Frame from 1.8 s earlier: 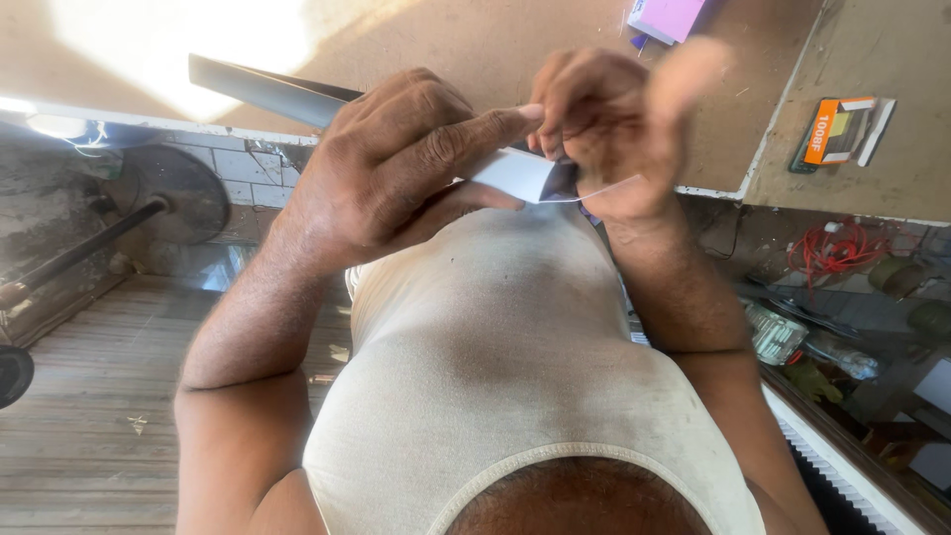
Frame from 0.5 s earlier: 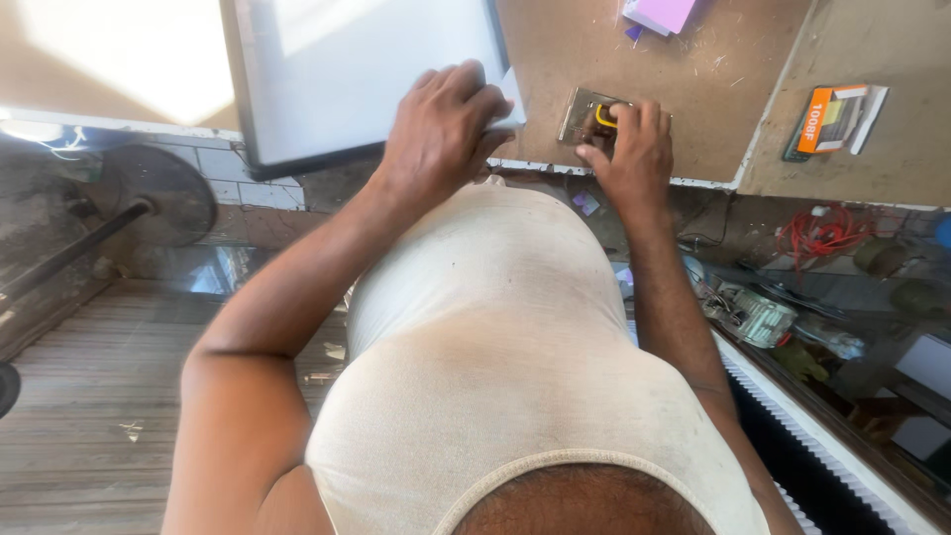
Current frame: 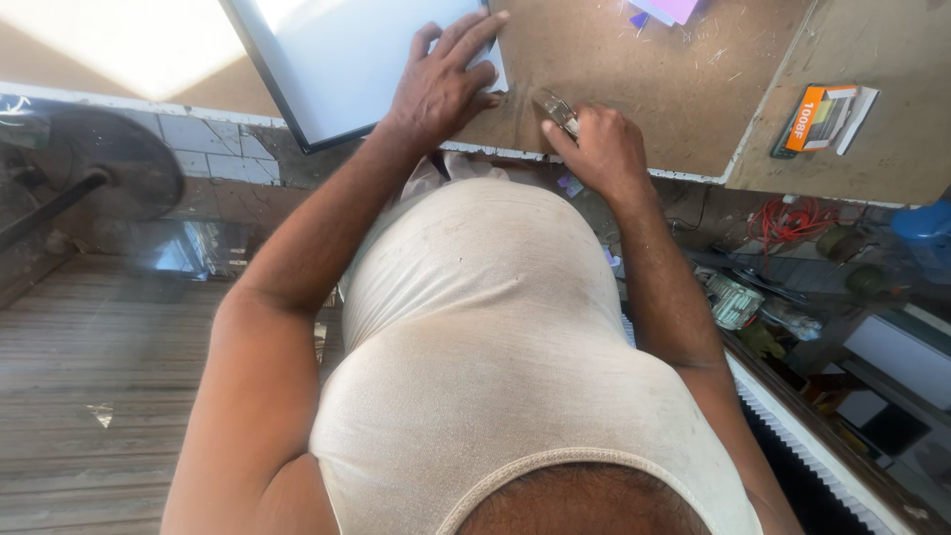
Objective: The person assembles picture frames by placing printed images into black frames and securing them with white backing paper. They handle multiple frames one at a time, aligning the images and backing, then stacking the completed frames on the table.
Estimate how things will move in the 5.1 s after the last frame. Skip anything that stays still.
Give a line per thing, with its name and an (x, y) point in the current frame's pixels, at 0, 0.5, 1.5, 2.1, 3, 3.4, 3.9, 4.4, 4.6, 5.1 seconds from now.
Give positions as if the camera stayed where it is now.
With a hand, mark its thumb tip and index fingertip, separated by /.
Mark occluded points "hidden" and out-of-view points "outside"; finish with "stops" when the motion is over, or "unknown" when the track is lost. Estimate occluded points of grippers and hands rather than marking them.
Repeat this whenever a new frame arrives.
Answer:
black-framed Mecca picture: (357, 42) (354, 47) outside (467, 63) (381, 12) (396, 34) (490, 45) (459, 15) (451, 7) outside
metal staple gun with yellow handle: (565, 116) (524, 108) (605, 101) (605, 101) (605, 101) (605, 101) (605, 101) (605, 101) (605, 101) (583, 104)
white paper corner protector: (496, 71) (496, 72) (476, 65) (620, 59) hidden hidden hidden hidden outside outside
white paper corner protector: hidden hidden outside outside (524, 47) (512, 26) (527, 124) (412, 59) (375, 38) (490, 53)
left hand: (490, 101)/(479, 84) (497, 101)/(479, 87) (298, 131)/(294, 132) (385, 74)/(371, 27) (529, 83)/outside (514, 97)/(498, 57) (525, 140)/(522, 84) unknown
right hand: (549, 128)/(574, 131) (510, 118)/(539, 120) (644, 4)/outside outside (587, 78)/(620, 44) (583, 98)/(611, 69) (557, 97)/(547, 108) (551, 27)/(529, 38) (589, 46)/(613, 34) (561, 129)/(601, 89)

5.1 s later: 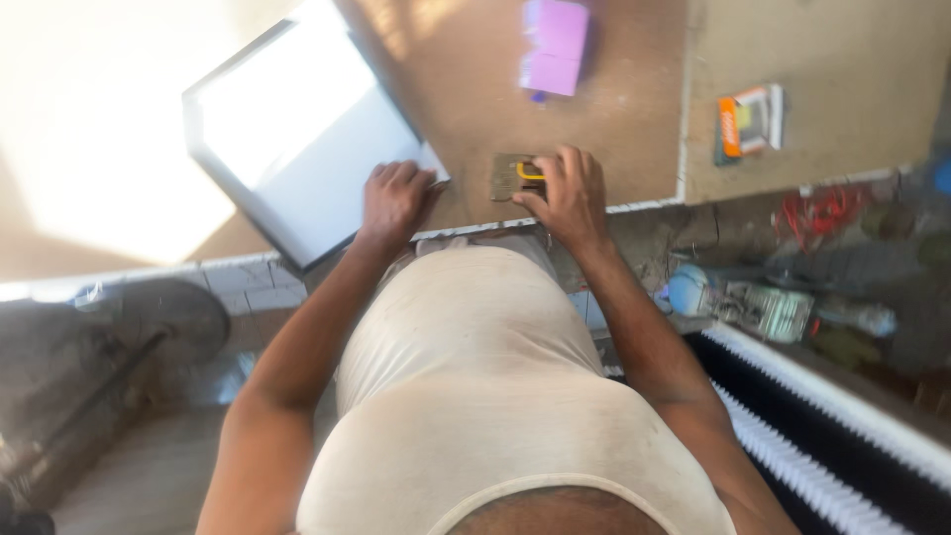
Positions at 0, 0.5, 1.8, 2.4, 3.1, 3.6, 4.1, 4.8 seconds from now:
black-framed Mecca picture: (309, 141) (306, 142) (299, 136) (336, 214) (290, 217) (246, 243) (307, 189) (326, 134)
metal staple gun with yellow handle: (526, 177) (487, 185) (525, 177) (525, 177) (525, 177) (525, 177) (525, 177) (486, 177)
white paper corner protector: (312, 12) hidden hidden hidden hidden hidden hidden (205, 109)
white paper corner protector: (434, 163) (433, 167) (435, 163) (455, 193) hidden hidden (434, 103) hidden
white paper corner protector: hidden hidden (559, 34) (531, 25) (407, 198) (430, 238) (369, 161) (442, 161)
left hand: (440, 188)/(429, 183) (445, 187)/(425, 183) (302, 260)/(297, 254) (350, 236)/(315, 175) (380, 220)/(326, 201) (418, 271)/(394, 230) (381, 203)/(358, 157) (448, 193)/(440, 180)
right hand: (513, 203)/(535, 163) (482, 201)/(512, 199) (557, 81)/(570, 56) (588, 60)/(584, 52) (446, 201)/(462, 169) (448, 204)/(443, 210) (533, 134)/(546, 124) (480, 193)/(509, 186)

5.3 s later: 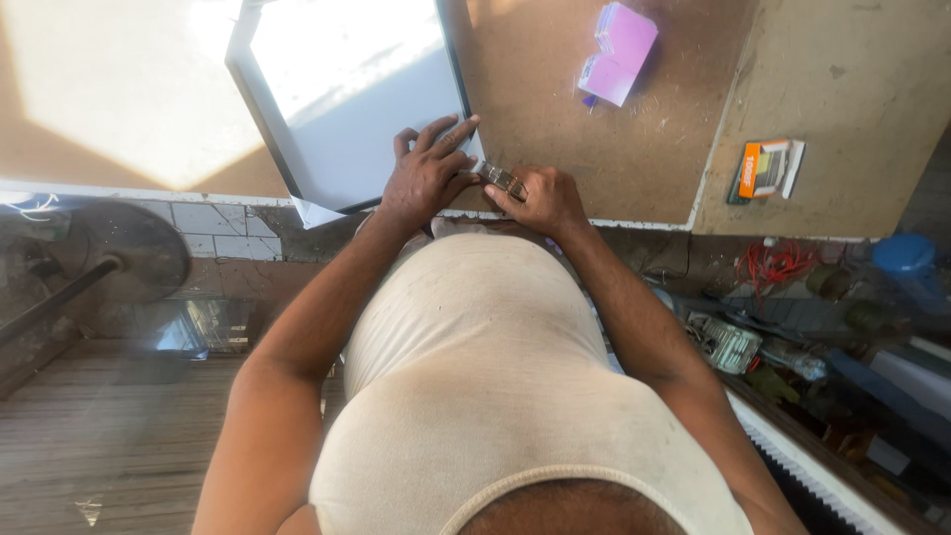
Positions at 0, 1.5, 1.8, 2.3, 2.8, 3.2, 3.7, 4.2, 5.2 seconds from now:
black-framed Mecca picture: (357, 97) (362, 107) (401, 118) (372, 163) (233, 145) (205, 96) (369, 321) stops
metal staple gun with yellow handle: (504, 180) (695, 132) stops
white paper corner protector: hidden (226, 8) outside (431, 2) (333, 25) outside outside outside hidden
white paper corner protector: hidden outside (363, 19) (238, 93) (113, 16) outside hidden hidden hidden
white paper corner protector: (474, 153) (486, 168) (429, 211) (332, 285) (130, 219) (140, 207) (240, 396) (240, 396) hidden
left hand: (476, 184)/(467, 172) (304, 174)/(283, 157) (427, 200)/(411, 144) (307, 212)/(327, 207) (298, 198)/(289, 190) (297, 169)/(314, 176) outside outside (54, 122)/(86, 58)
right hand: (489, 190)/(517, 192) (546, 117)/(588, 101) (478, 205)/(483, 161) (523, 184)/(492, 169) (509, 205)/(513, 191) (538, 197)/(540, 183) outside outside (581, 150)/outside

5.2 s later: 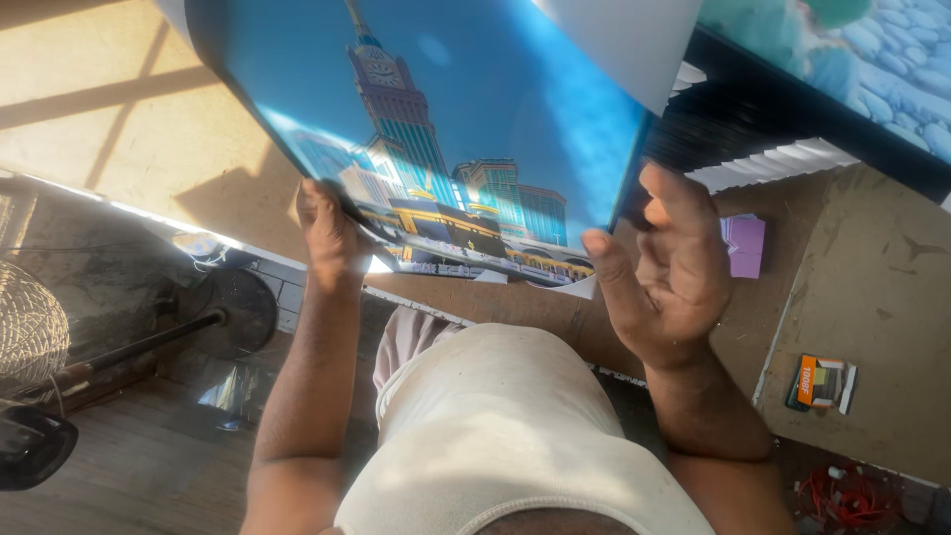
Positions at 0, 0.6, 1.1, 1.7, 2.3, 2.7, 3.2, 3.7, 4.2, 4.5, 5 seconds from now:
black-framed Mecca picture: (446, 119) (393, 174) (426, 197) (417, 203) (436, 194) (445, 190) (341, 105) (351, 128) (362, 135) (356, 152) (325, 168)
black-framed seaside cottage picture: (854, 59) hidden hidden (856, 11) (425, 154) (125, 246) (202, 193) (513, 197) (543, 179) stops
left hand: (313, 186)/(339, 161) (305, 214)/(333, 194) (347, 221)/(353, 219) (400, 184)/(373, 149) (285, 190)/(310, 188) (59, 375)/(111, 372) (133, 297)/(150, 288) (428, 198)/(420, 190) (299, 160)/(277, 141) (299, 186)/(281, 174) (291, 197)/(277, 205)
right hand: (591, 239)/(645, 168) (840, 207)/(900, 109) (855, 235)/(850, 187) outside (543, 241)/(564, 198) (502, 218)/(520, 214) (387, 161)/(409, 144) (587, 228)/(578, 222) (526, 212)/(548, 192) (408, 218)/(428, 199) (388, 190)/(413, 188)

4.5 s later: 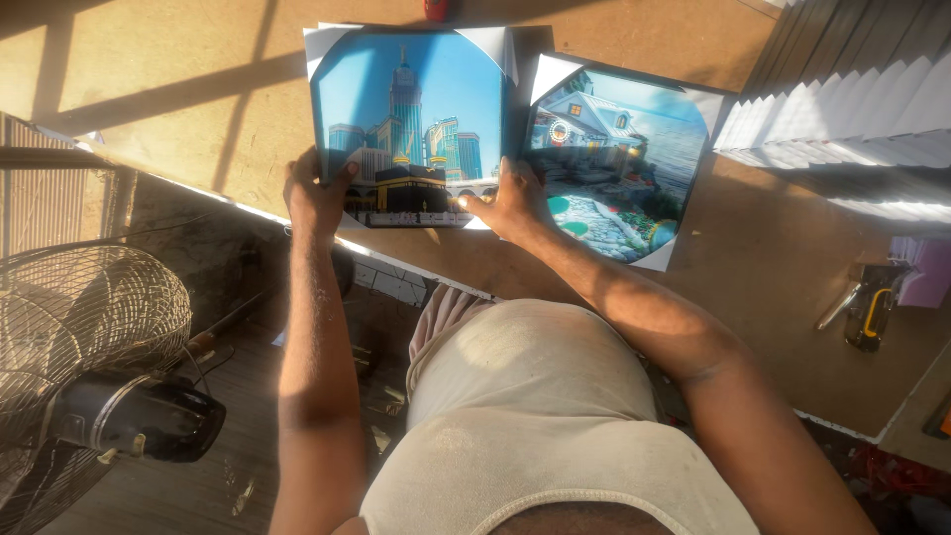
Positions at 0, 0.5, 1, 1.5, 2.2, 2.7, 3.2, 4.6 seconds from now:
black-framed Mecca picture: hidden hidden (345, 142) (383, 144) (780, 217) stops
black-framed Mecca picture: (410, 128) (377, 149) (505, 93) (728, 342) (928, 387) (887, 373) (805, 382) (680, 362)
metal staple gun with yellow handle: (871, 305) (871, 305) (871, 305) (871, 305) (871, 305) (871, 305) (792, 234) (683, 433)
left hand: (349, 165)/(329, 151) (342, 179)/(327, 183) (264, 180)/(282, 167) (365, 159)/(316, 141) (834, 410)/(848, 383) (837, 440)/(828, 404) (776, 466)/(768, 434) (663, 500)/(677, 469)
right hand: (467, 199)/(487, 176) (445, 169)/(470, 162) (552, 157)/(567, 148) (788, 425)/(810, 398) (871, 450)/outside (845, 460)/(893, 432) (760, 254)/(808, 246) (769, 518)/(746, 427)

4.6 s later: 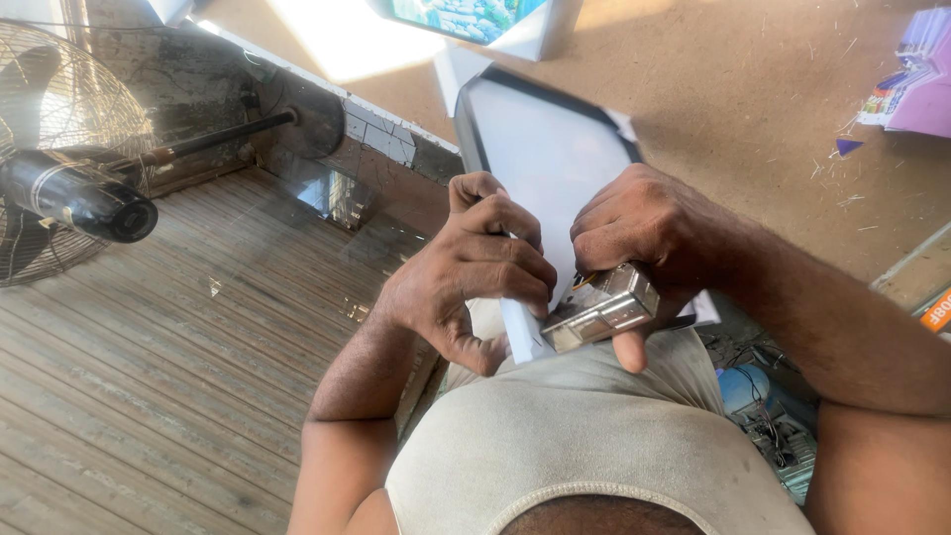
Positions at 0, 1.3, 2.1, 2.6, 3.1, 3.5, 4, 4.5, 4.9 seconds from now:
black-framed Mecca picture: (553, 186) (571, 80) outside outside outside stops
metal staple gun with yellow handle: (602, 309) (840, 253) stops
left hand: (517, 344)/(538, 314) (413, 113)/(293, 8) (248, 39)/(249, 19) outside outside unknown
right hand: (619, 369)/(633, 281) (668, 144)/(679, 146) (666, 98)/(664, 77) outside unknown

